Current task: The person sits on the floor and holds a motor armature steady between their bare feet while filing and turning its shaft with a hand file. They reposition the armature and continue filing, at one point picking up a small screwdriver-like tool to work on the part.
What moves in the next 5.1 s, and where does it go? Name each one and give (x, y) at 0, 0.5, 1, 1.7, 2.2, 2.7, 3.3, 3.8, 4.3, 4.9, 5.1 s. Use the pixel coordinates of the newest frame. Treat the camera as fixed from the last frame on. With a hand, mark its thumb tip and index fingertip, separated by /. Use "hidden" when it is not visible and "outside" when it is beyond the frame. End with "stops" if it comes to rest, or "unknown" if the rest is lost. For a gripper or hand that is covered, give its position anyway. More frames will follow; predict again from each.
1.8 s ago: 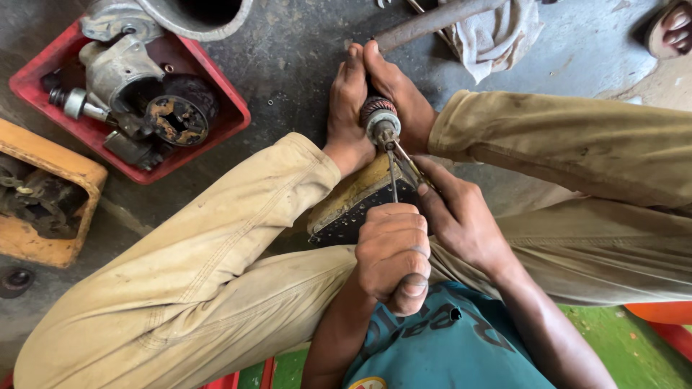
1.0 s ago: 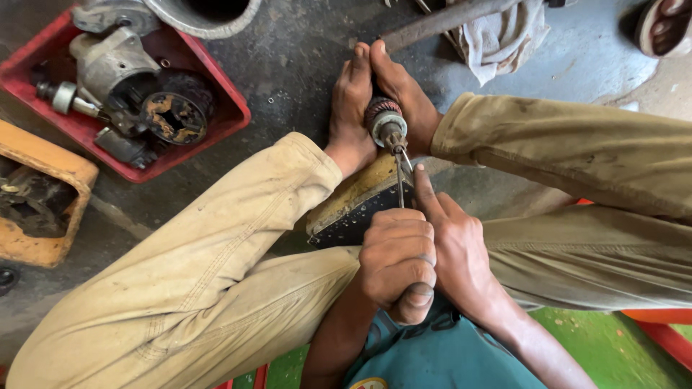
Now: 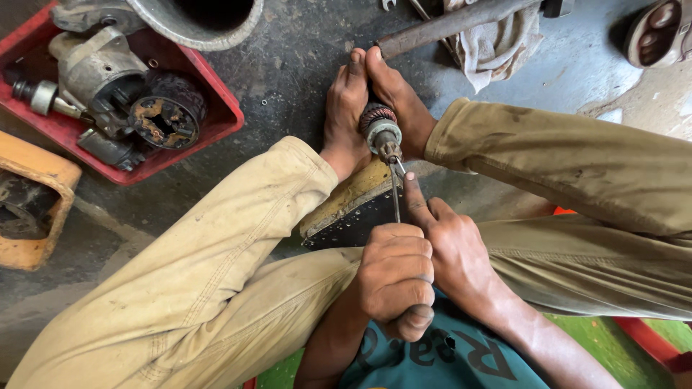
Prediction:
right hand: (416, 233)/(413, 172) (426, 213)/(408, 170) (432, 220)/(421, 168) (444, 189)/(435, 178) (435, 189)/(420, 170) (438, 196)/(421, 170) (424, 204)/(410, 166) (425, 208)/(408, 168) (424, 213)/(405, 167) (418, 208)/(404, 169) (417, 206)/(404, 169)

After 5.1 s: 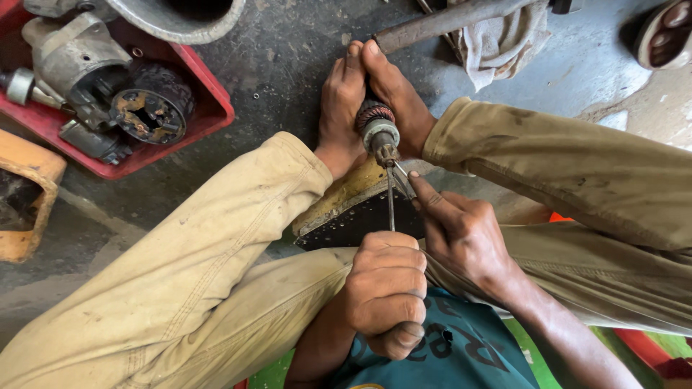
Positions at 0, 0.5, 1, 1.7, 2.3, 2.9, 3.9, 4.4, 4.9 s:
small yellow-handled screwdriver: (405, 174) (408, 180) (410, 183) (402, 176) (435, 175) (416, 185) (415, 163) stops
left hand: (427, 326)/(404, 310) (427, 327)/(404, 310) (427, 328)/(403, 310) (422, 330)/(403, 311) (417, 329)/(398, 307) (425, 326)/(404, 306) (447, 321)/(424, 302) (449, 321)/(422, 306) (445, 311)/(418, 295)
right hand: (423, 212)/(412, 174) (421, 207)/(413, 174) (417, 204)/(412, 174) (412, 192)/(411, 167) (435, 192)/(439, 162) (418, 206)/(421, 178) (457, 216)/(426, 160) (458, 188)/(409, 148) (444, 196)/(428, 157)

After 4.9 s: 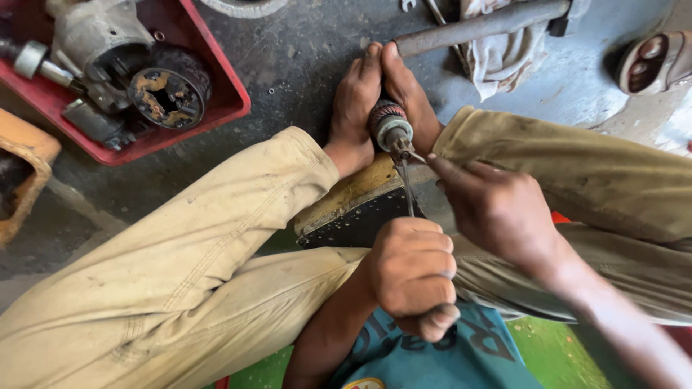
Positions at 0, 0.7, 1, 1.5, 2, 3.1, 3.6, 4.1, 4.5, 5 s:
long steel screwdriver: (409, 200) (372, 221) (408, 218) (403, 202) (397, 194) (419, 177) (432, 188) (435, 200) (435, 204) (429, 207)
small yellow-handled screwdriver: (422, 160) (475, 119) (451, 131) (453, 137) (448, 136) (465, 151) (447, 170) (453, 189) (438, 179) (431, 173)
left hand: (463, 301)/(433, 288) (306, 291)/(326, 268) (366, 277)/(361, 252) (362, 242)/(359, 226) (346, 222)/(346, 215) (516, 229)/(475, 238) (535, 278)/(498, 276) (533, 286)/(492, 288) (532, 296)/(488, 295) (511, 311)/(475, 300)
right hand: (452, 197)/(438, 157) (468, 131)/(471, 112) (451, 143)/(454, 130) (449, 146)/(454, 133) (446, 146)/(450, 137) (458, 166)/(458, 146) (441, 191)/(443, 152) (454, 213)/(445, 180) (446, 210)/(441, 172) (454, 234)/(439, 178)

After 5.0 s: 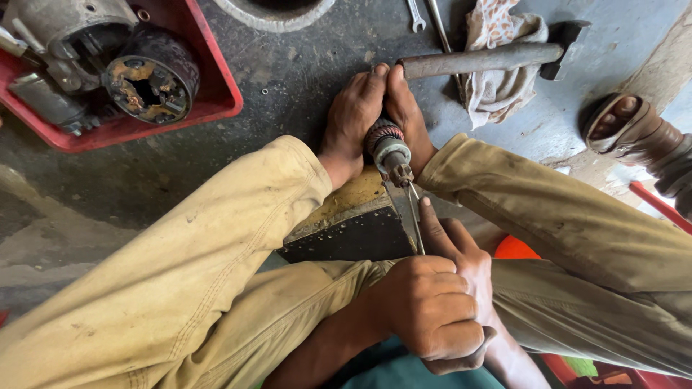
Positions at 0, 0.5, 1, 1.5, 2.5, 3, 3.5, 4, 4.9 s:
left hand: (487, 341)/(456, 328) (485, 339)/(442, 331) (477, 337)/(435, 332) (483, 341)/(438, 333) (487, 336)/(442, 331) (490, 335)/(449, 329) (494, 346)/(448, 336) (489, 339)/(448, 335) (487, 339)/(441, 334)
right hand: (433, 255)/(425, 201) (436, 253)/(425, 197) (442, 241)/(423, 189) (440, 223)/(419, 190) (444, 218)/(434, 207) (467, 227)/(439, 178) (466, 219)/(452, 187) (464, 204)/(441, 180) (460, 244)/(433, 184)

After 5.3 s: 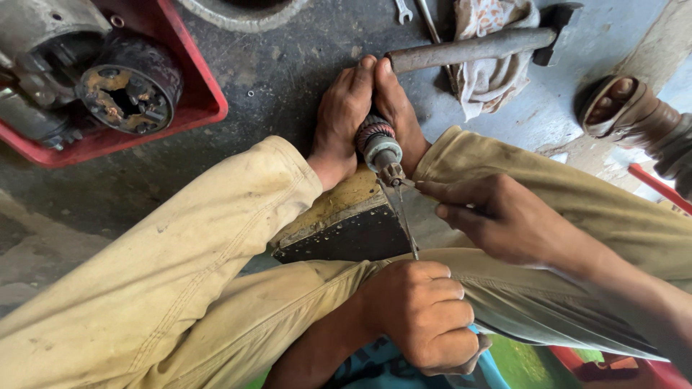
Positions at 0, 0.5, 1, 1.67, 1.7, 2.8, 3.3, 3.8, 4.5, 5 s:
small yellow-handled screwdriver: (415, 186) (407, 183) (406, 177) (439, 210) (438, 213) (414, 186) (414, 186) (418, 186) (422, 183) (414, 183)
left hand: (485, 335)/(436, 336) (468, 338)/(420, 330) (465, 340)/(421, 330) (468, 330)/(424, 328) (468, 330)/(424, 328) (458, 349)/(412, 334) (460, 352)/(414, 337) (464, 347)/(417, 334) (465, 348)/(424, 338) (469, 343)/(429, 338)
right hand: (441, 214)/(421, 191) (435, 214)/(410, 184) (431, 237)/(416, 179) (428, 221)/(436, 192) (428, 222)/(437, 194) (443, 245)/(428, 189) (445, 244)/(422, 183) (445, 215)/(426, 199) (444, 196)/(427, 187) (444, 208)/(420, 188)

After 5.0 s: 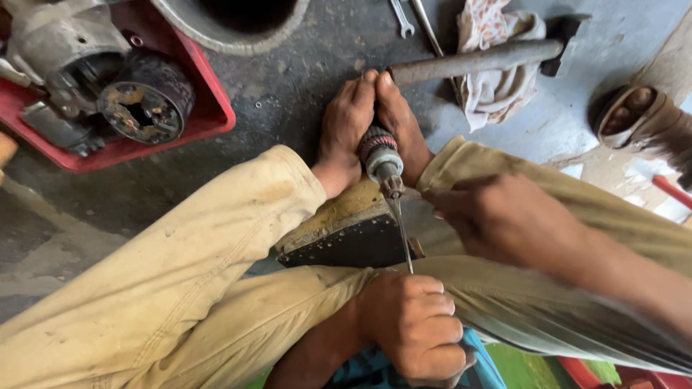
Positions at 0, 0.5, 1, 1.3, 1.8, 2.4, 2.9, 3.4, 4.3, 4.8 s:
long steel screwdriver: (407, 249) (403, 245) (406, 243) (406, 243) (404, 244) (395, 247) (368, 236) (386, 236) (406, 225) hidden
small yellow-handled screwdriver: (417, 193) (410, 194) (411, 193) (411, 193) (412, 193) (534, 220) (491, 183) (477, 186) (469, 186) (464, 183)
left hand: (469, 356)/(428, 348) (469, 355)/(423, 344) (470, 351)/(426, 342) (466, 351)/(424, 342) (459, 352)/(422, 342) (415, 356)/(374, 341) (310, 302)/(307, 295) (349, 301)/(329, 291) (398, 291)/(351, 276) (444, 263)/(384, 244)
right hand: (447, 218)/(424, 198) (448, 244)/(423, 192) (451, 243)/(423, 189) (451, 245)/(425, 190) (440, 224)/(428, 210) (541, 242)/(539, 201) (485, 199)/(481, 175) (470, 198)/(469, 174) (463, 200)/(462, 175) (459, 198)/(457, 174)

